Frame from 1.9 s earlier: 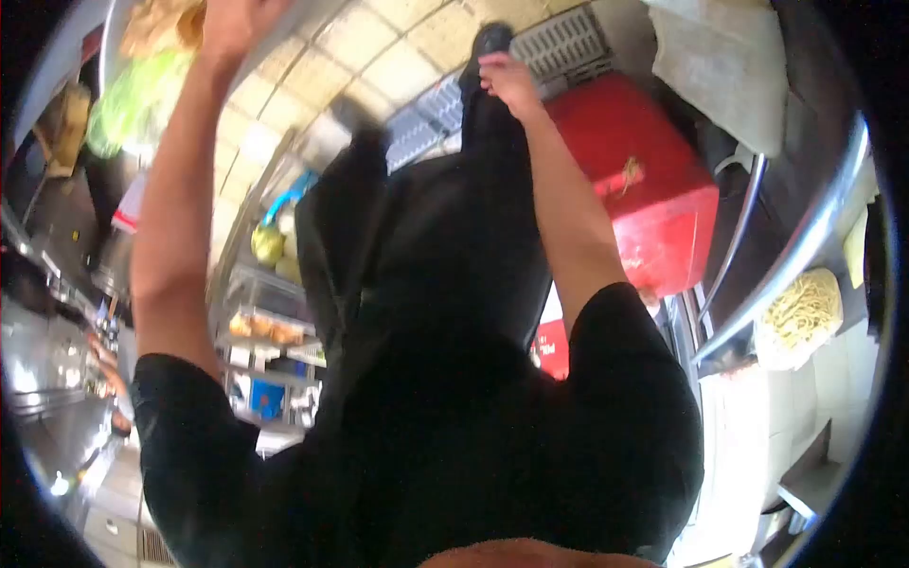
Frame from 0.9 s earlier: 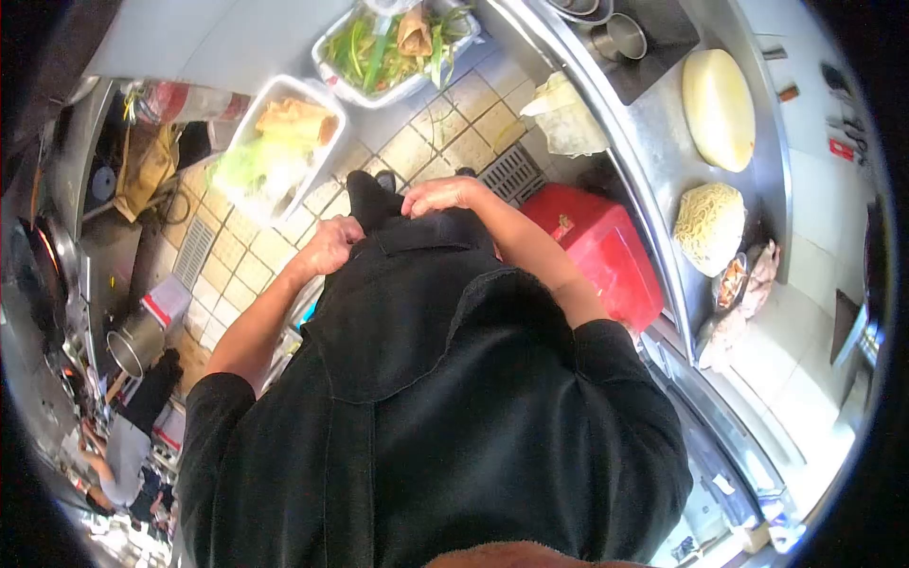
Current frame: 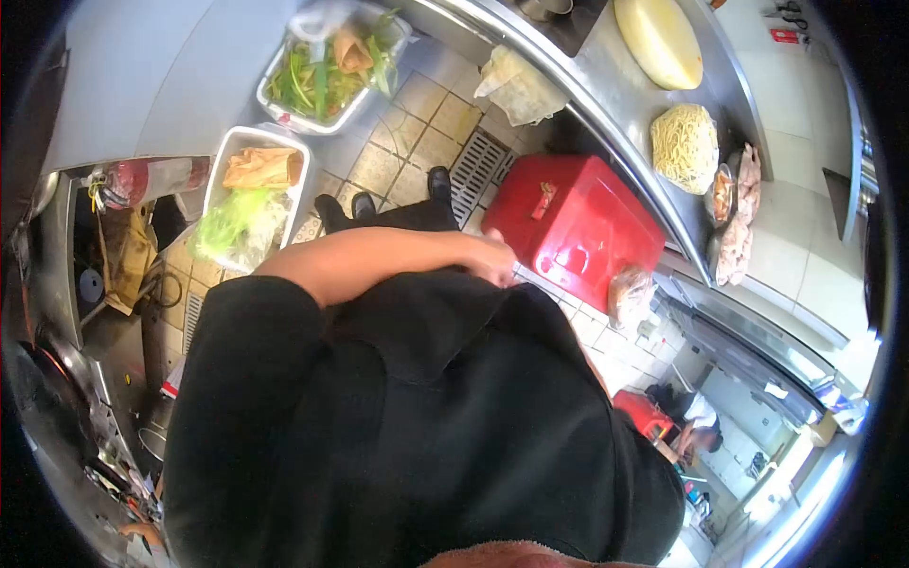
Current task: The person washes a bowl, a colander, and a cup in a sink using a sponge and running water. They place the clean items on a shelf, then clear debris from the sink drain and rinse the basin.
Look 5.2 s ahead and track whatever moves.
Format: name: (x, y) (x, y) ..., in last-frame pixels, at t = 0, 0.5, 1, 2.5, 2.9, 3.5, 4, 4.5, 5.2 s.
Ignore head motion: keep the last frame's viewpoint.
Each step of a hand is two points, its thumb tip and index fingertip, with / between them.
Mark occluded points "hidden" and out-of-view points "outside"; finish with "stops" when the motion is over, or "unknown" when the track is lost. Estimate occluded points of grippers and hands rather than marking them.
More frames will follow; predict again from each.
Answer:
green vegetable scraps: (393, 138) (393, 138) (393, 138) (406, 142) (424, 99) hidden hidden hidden hidden
left hand: (493, 294)/(487, 286) (478, 208)/(478, 204) (405, 189)/(405, 183) (406, 185)/(403, 181) (416, 192)/(413, 190) (392, 201)/(389, 200) (392, 136)/(384, 132) outside outside
right hand: (501, 308)/(494, 283) (518, 273)/(510, 278) (453, 140)/(457, 144) (414, 146)/(414, 146) (441, 110)/(442, 106) (377, 101)/(371, 94) (583, 59)/(577, 56) (580, 41)/(582, 37) (580, 42)/(580, 39)

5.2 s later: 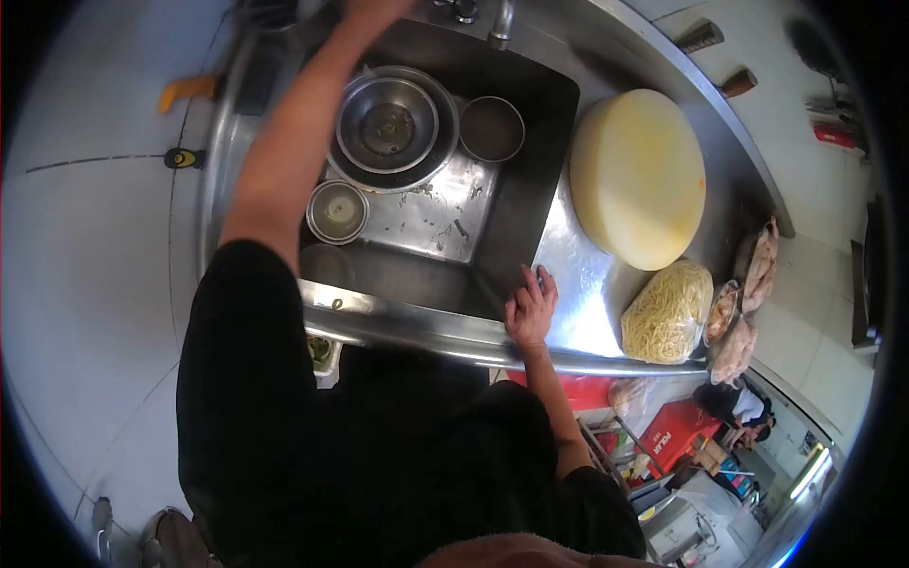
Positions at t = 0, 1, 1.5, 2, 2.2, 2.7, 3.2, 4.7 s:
green and grey sponge: hidden (447, 151) (465, 270) (445, 117) (477, 125) (538, 144) (388, 161) (570, 293)
small steel colander: (386, 124) (386, 124) (389, 126) (437, 126) (445, 138) (456, 140) (440, 156) (479, 156)
left hand: outside (451, 153)/(440, 124) (405, 174)/(403, 162) (443, 160)/(448, 142) (439, 184)/(451, 156) (405, 161)/(395, 135) (401, 186)/(402, 183) (418, 145)/(429, 116)
right hand: (513, 300)/(515, 292) (488, 170)/(478, 162) (474, 254)/(465, 250) (438, 125)/(449, 98) (456, 82)/(459, 86) (507, 156)/(517, 143) (388, 178)/(388, 164) (508, 304)/(523, 267)

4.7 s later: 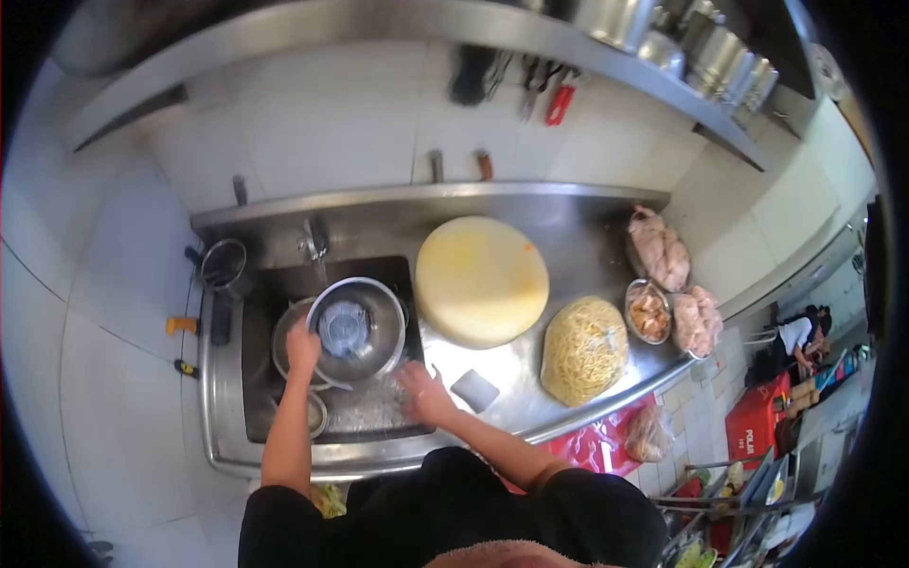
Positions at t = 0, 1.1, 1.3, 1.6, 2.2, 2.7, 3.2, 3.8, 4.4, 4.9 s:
green and grey sponge: (474, 389) (474, 389) (474, 389) (474, 389) (466, 381) (343, 324) (373, 303) (336, 343) (420, 361) (433, 368)
small steel bowl: (311, 415) (310, 414) (309, 414) (313, 419) (326, 391) (344, 325) (345, 326) (335, 337) (345, 295) (466, 271)
medium steel bowl: hidden hidden hidden hidden (319, 384) (306, 325) stops

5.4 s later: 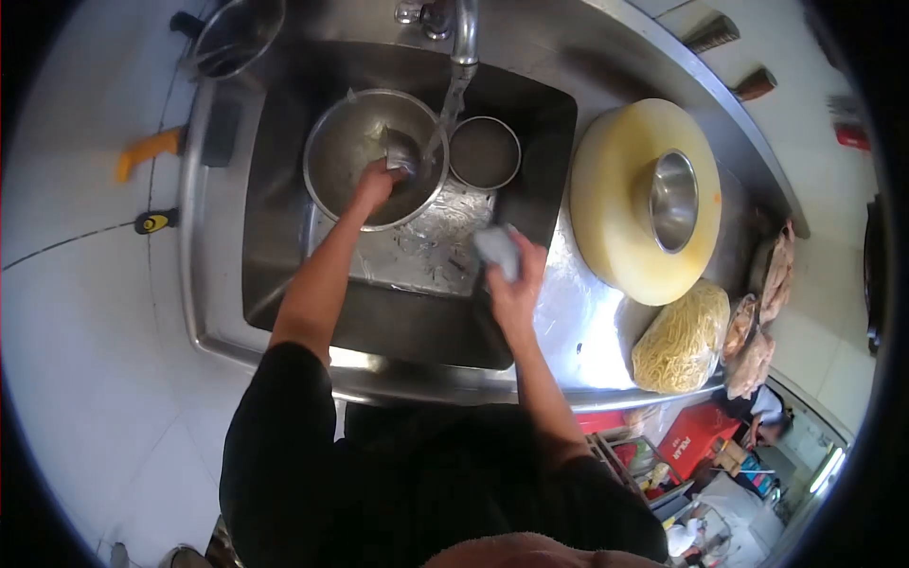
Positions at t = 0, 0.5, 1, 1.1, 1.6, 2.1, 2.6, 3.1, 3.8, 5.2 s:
green and grey sponge: (497, 250) (419, 206) (505, 163) (486, 147) (429, 184) (550, 298) stops
small steel bowl: (672, 202) (672, 202) (672, 202) (672, 202) (672, 202) (672, 202) (562, 281) (687, 339) (733, 445) hidden
medium steel bowl: (401, 151) (373, 174) (411, 177) (413, 179) (460, 185) (500, 174) (565, 354) (705, 495) hidden hidden
left hand: (401, 176)/(399, 171) (410, 209)/(415, 192) (392, 204)/(389, 181) (399, 207)/(397, 188) (417, 202)/(419, 160) (430, 152)/(475, 122) (503, 290)/(507, 278) (534, 367)/(526, 320) (728, 539)/(746, 522) unknown
right hand: (493, 265)/(508, 239) (428, 187)/(419, 185) (472, 164)/(488, 161) (453, 158)/(484, 145) (433, 204)/(435, 183) (640, 290)/(655, 287) (562, 373)/(578, 341) (734, 415)/(709, 402) unknown

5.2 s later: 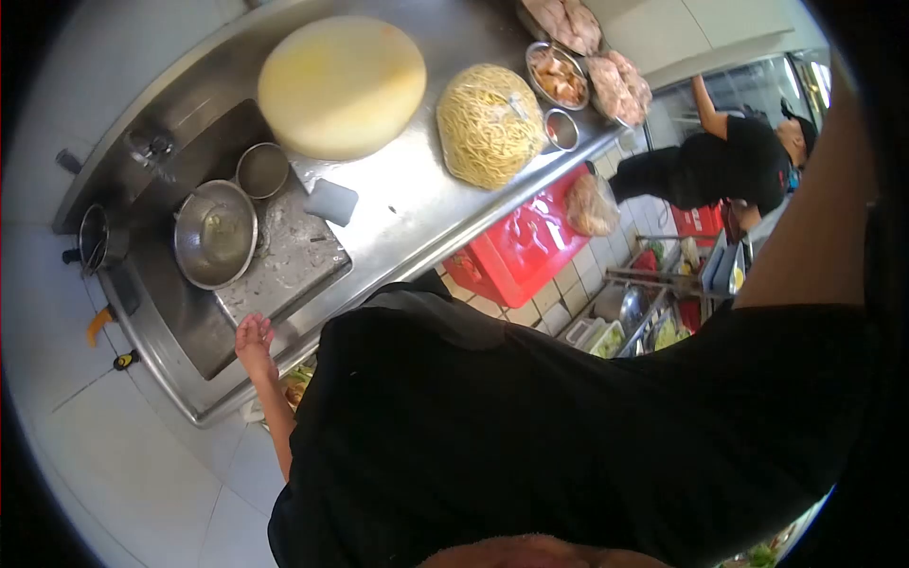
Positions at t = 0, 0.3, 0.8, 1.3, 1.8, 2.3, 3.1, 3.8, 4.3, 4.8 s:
green and grey sponge: (331, 202) (331, 202) (331, 202) (331, 202) (331, 202) (322, 199) (234, 173) (248, 174) (230, 219) (217, 259)
large steel colander: (216, 234) (216, 234) (216, 234) (216, 235) (214, 237) (222, 207) (214, 237) (221, 234) (221, 261) (215, 253)
small steel cup: (561, 131) (561, 131) (561, 140) (363, 194) (268, 174) (263, 171) (257, 167) stops

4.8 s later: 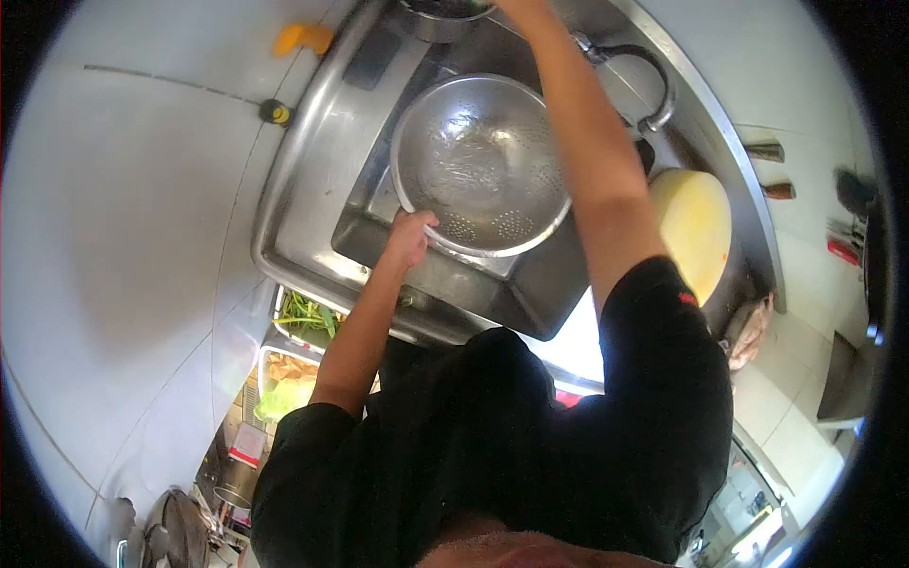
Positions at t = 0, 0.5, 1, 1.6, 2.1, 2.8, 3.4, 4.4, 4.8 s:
green and grey sponge: (498, 199) (440, 195) (500, 217) (577, 292) (621, 351) (622, 355) (622, 359) (608, 312) (608, 312)
large steel colander: (483, 170) (492, 157) (481, 168) (574, 185) (588, 214) outside hidden hidden hidden

